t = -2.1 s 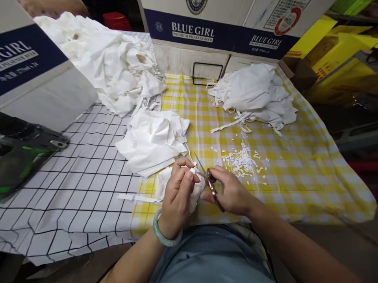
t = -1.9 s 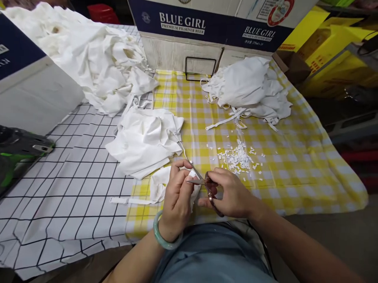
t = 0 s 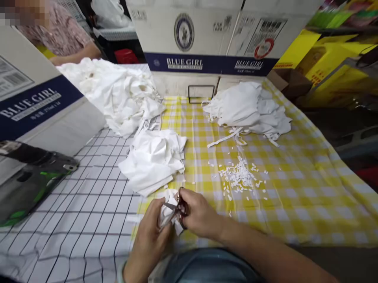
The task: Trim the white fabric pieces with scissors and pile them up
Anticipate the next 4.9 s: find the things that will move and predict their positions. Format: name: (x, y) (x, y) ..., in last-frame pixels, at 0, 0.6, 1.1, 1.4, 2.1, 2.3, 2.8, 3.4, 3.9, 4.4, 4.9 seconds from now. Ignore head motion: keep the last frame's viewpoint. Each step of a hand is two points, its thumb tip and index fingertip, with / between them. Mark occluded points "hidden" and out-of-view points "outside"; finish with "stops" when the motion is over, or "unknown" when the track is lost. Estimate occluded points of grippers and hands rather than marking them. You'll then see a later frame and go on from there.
metal scissors: (178, 208) (178, 203) (179, 198) (185, 190) (166, 202) (166, 145) (190, 180) (207, 203) (207, 200) (231, 198) (223, 172)
white fabric piece with straps: (169, 209) (229, 110) hidden hidden hidden hidden hidden hidden hidden hidden hidden
white fabric piece with straps: (155, 157) (154, 150) (157, 153) (141, 167) (170, 202) (171, 190) (176, 194) (183, 181) (181, 180) (189, 184) (188, 190)
left hand: (168, 212)/(167, 198) (179, 154)/(181, 149) (165, 158)/(174, 155) (95, 166)/(110, 159) (170, 250)/(190, 245) (153, 218)/(164, 226) (163, 192)/(176, 203) (191, 193)/(197, 208) (195, 193)/(200, 207) (222, 186)/(225, 200) (203, 223)/(195, 248)
right hand: (181, 213)/(180, 206) (221, 119)/(224, 114) (179, 190)/(183, 182) (176, 194)/(185, 191) (172, 220)/(170, 204) (159, 176)/(164, 164) (175, 198)/(181, 190) (198, 222)/(215, 212) (199, 215)/(215, 211) (222, 208)/(240, 213) (206, 177)/(214, 177)

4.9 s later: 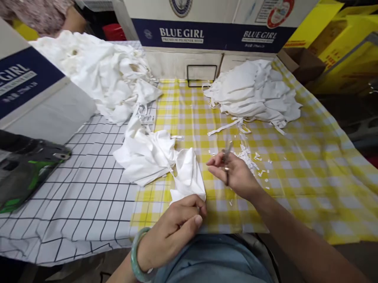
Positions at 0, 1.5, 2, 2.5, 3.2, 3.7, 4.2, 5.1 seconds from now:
metal scissors: (227, 161) (209, 182) (210, 187) (211, 187) (213, 186) (303, 14) (274, 97) (216, 140)
white fabric piece with straps: (188, 179) (195, 198) (195, 200) (196, 202) (195, 200) (256, 56) (231, 90) (231, 90)
lilac fabric piece with straps: hidden (96, 57) (96, 57) (96, 57) (96, 57) outside outside (168, 212)
left hand: (203, 214)/(195, 239) (188, 175)/(199, 183) (195, 178)/(200, 190) (198, 179)/(205, 187) (206, 143)/(210, 160) (104, 6)/outside outside (176, 179)/(183, 182)
right hand: (208, 166)/(216, 166) (199, 200)/(214, 191) (198, 206)/(217, 198) (199, 204)/(220, 198) (197, 198)/(205, 170) (282, 17)/(299, 13) (263, 95)/(247, 99) (201, 161)/(203, 155)

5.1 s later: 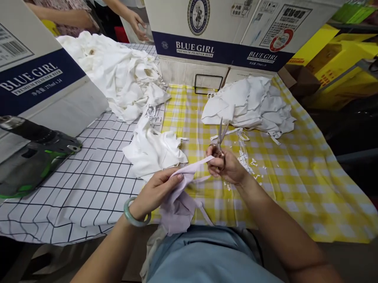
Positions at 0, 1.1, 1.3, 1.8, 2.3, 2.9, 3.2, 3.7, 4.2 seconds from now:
metal scissors: (220, 145) (207, 146) (207, 148) (194, 161) (207, 160) (217, 167) (207, 204) (262, 166) (238, 210)
lilac fabric piece with straps: (180, 200) (180, 193) (178, 194) (168, 199) (179, 194) (178, 194) (177, 195) (188, 199) (184, 198)
left hand: (184, 175)/(188, 179) (174, 186)/(181, 188) (175, 183)/(186, 188) (168, 186)/(176, 198) (185, 188)/(190, 186) (179, 178)/(185, 180) (177, 177)/(181, 178) (167, 181)/(173, 184) (203, 208)/(206, 228)
right hand: (206, 162)/(208, 157) (194, 161)/(201, 155) (195, 161)/(201, 154) (180, 169)/(184, 167) (191, 166)/(198, 162) (201, 179)/(211, 173) (205, 209)/(210, 212) (232, 184)/(245, 178) (208, 212)/(220, 212)

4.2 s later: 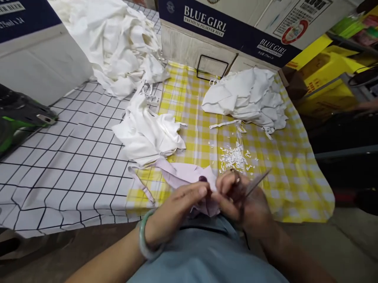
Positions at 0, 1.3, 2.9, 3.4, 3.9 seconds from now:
metal scissors: (243, 194) (210, 163) (224, 160) (218, 150) (213, 142)
left hand: (208, 192)/(210, 210) (194, 174)/(197, 186) unknown
right hand: (212, 196)/(224, 195) (194, 176)/(202, 169) (216, 166)/(215, 168) unknown

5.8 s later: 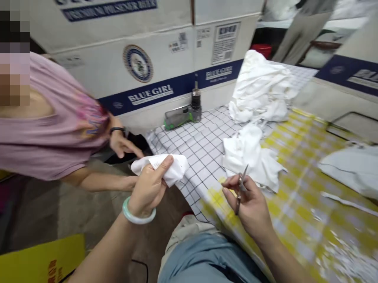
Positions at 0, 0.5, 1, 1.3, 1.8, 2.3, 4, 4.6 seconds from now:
metal scissors: (240, 187) (291, 210) (297, 200) (286, 194) (276, 193) (303, 189) (341, 163) hidden
folded white fabric piece: (165, 167) (253, 188) (252, 188) (251, 188) (250, 185) (227, 168) (166, 151) (167, 173)
white fabric piece with straps: hidden (261, 157) (261, 157) (261, 157) (261, 157) (261, 157) (269, 163) (329, 176)
left hand: (175, 156)/(178, 161) (265, 187)/(263, 183) (263, 189)/(260, 179) (261, 191)/(259, 181) (264, 190)/(263, 183) (206, 157)/(207, 154) (148, 144)/(140, 133) (267, 189)/(280, 192)
right hand: (224, 189)/(232, 185) (266, 205)/(283, 202) (273, 193)/(286, 194) (268, 193)/(279, 191) (268, 194)/(276, 191) (288, 187)/(279, 190) (295, 165)/(305, 165) outside

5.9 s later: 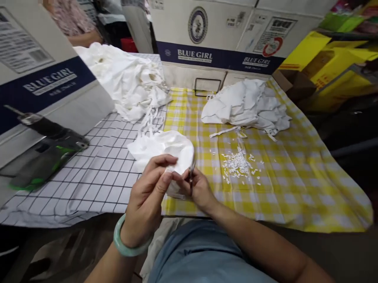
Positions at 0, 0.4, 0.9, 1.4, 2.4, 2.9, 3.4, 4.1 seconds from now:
metal scissors: (191, 176) (223, 178) (228, 184) (226, 182) (259, 162) (171, 160) (193, 164) (203, 136)
white fabric piece with straps: (176, 156) (189, 156) (194, 154) (196, 153) (202, 146) (159, 190) (150, 162) (166, 164)
left hand: (170, 173)/(181, 178) (211, 170)/(216, 181) (217, 171)/(223, 182) (219, 171)/(224, 181) (222, 180)/(218, 203) unknown
right hand: (176, 181)/(184, 180) (216, 189)/(225, 184) (218, 192)/(232, 192) (218, 190)/(233, 191) (250, 166)/(240, 167) (174, 166)/(170, 163) (182, 174)/(185, 169) (188, 150)/(197, 146)

